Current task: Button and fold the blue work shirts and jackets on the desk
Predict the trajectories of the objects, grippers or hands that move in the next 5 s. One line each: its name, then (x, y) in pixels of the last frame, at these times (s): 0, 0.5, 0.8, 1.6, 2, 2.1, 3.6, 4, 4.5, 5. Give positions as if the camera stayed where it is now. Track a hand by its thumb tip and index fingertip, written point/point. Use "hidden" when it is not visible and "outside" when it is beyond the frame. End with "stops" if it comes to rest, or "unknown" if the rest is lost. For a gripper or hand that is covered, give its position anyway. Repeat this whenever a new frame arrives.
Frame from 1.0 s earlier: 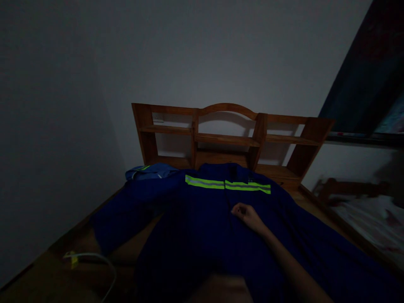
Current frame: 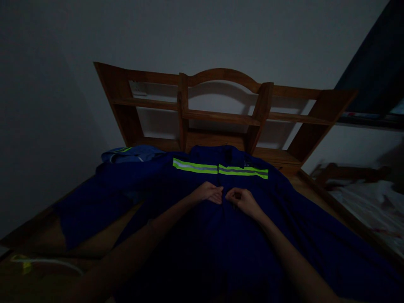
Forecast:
left hand: (227, 192)/(222, 197) (221, 202)/(223, 198) (220, 200)/(223, 193) (227, 190)/(223, 196) (225, 198)/(222, 198) stops

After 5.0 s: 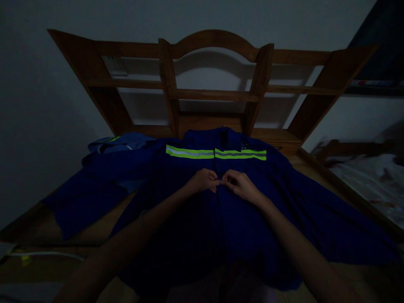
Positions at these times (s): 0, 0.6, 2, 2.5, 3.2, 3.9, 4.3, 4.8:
left hand: (221, 182)/(218, 184) (217, 186)/(217, 182) (219, 176)/(218, 176) (221, 173)/(218, 174) (220, 175)/(217, 175) (223, 180)/(218, 176) (220, 176)/(217, 176) (206, 175)/(202, 170)
right hand: (226, 183)/(223, 182) (225, 181)/(220, 181) (223, 175)/(223, 175) (224, 173)/(222, 174) (225, 172)/(223, 172) (225, 174)/(225, 175) (229, 166)/(229, 169) (243, 167)/(245, 162)

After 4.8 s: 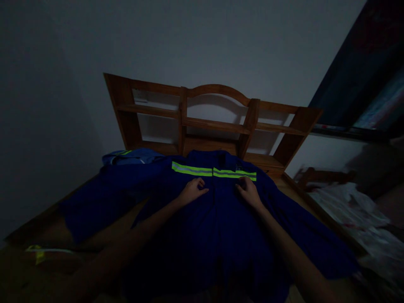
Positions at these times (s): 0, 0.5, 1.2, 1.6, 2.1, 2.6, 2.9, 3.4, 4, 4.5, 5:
dark blue work jacket with reflective stripe: (215, 212) (215, 214) (218, 216) (219, 204) stops
left hand: (207, 189)/(204, 185) (164, 204)/(160, 199) (163, 184)/(163, 179) (170, 168)/(172, 164) (216, 191)/(219, 189) (218, 195)/(219, 194) (219, 198)/(220, 195) (219, 197)/(219, 195) (217, 198)/(219, 193) (219, 196)/(220, 194) (219, 195)/(219, 194)
right hand: (238, 185)/(239, 180) (263, 207)/(266, 208) (269, 194)/(271, 193) (259, 176)/(260, 176) (226, 191)/(221, 187) (230, 195)/(225, 196) (229, 197)/(223, 197) stops

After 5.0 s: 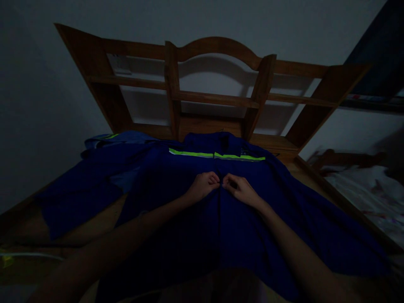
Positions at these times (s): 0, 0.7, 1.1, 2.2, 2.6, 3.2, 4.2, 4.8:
left hand: (219, 185)/(219, 183) (219, 184)/(215, 191) (217, 186)/(216, 191) (221, 186)/(219, 188) (219, 189)/(218, 189) (223, 188)/(219, 186) (222, 187)/(221, 184) (220, 181)/(220, 183)

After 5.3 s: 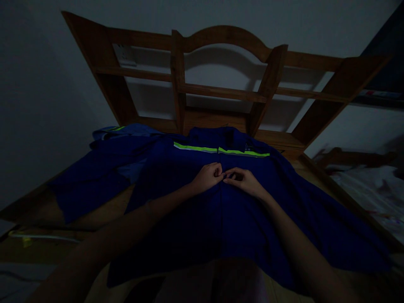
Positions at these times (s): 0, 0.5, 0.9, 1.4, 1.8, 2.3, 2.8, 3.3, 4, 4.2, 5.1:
dark blue work jacket with reflective stripe: (221, 189) (222, 190) (220, 198) (221, 200) (224, 197) (225, 195) (225, 197) (224, 197) (222, 197) (222, 197) (220, 199)
left hand: (223, 175)/(221, 176) (229, 178)/(226, 180) (220, 214)/(220, 214) (220, 223)/(227, 218) (226, 229)/(234, 221) (224, 224)/(228, 221) (221, 220)/(226, 220) (230, 218)/(235, 217) (235, 217)/(231, 218) (236, 217)/(232, 218) (230, 218)/(229, 218)
right hand: (228, 181)/(226, 176) (237, 167)/(236, 163) (242, 194)/(237, 189) (246, 224)/(237, 226) (246, 228)/(234, 228) (252, 221)/(242, 214) (244, 230)/(236, 222) (245, 221)/(241, 217) (241, 222)/(240, 218) (242, 223)/(240, 221) (237, 222)/(237, 223)

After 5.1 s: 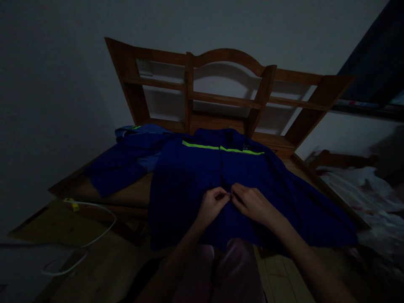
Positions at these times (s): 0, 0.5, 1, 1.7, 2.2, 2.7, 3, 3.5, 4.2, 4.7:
right hand: (234, 196)/(235, 198) (238, 200)/(232, 197) (240, 202)/(233, 195) (239, 199)/(233, 195) (238, 196)/(234, 194) (239, 200)/(233, 196) (241, 205)/(235, 199) (239, 204)/(233, 194) (235, 198)/(234, 197) (235, 197)/(233, 197)

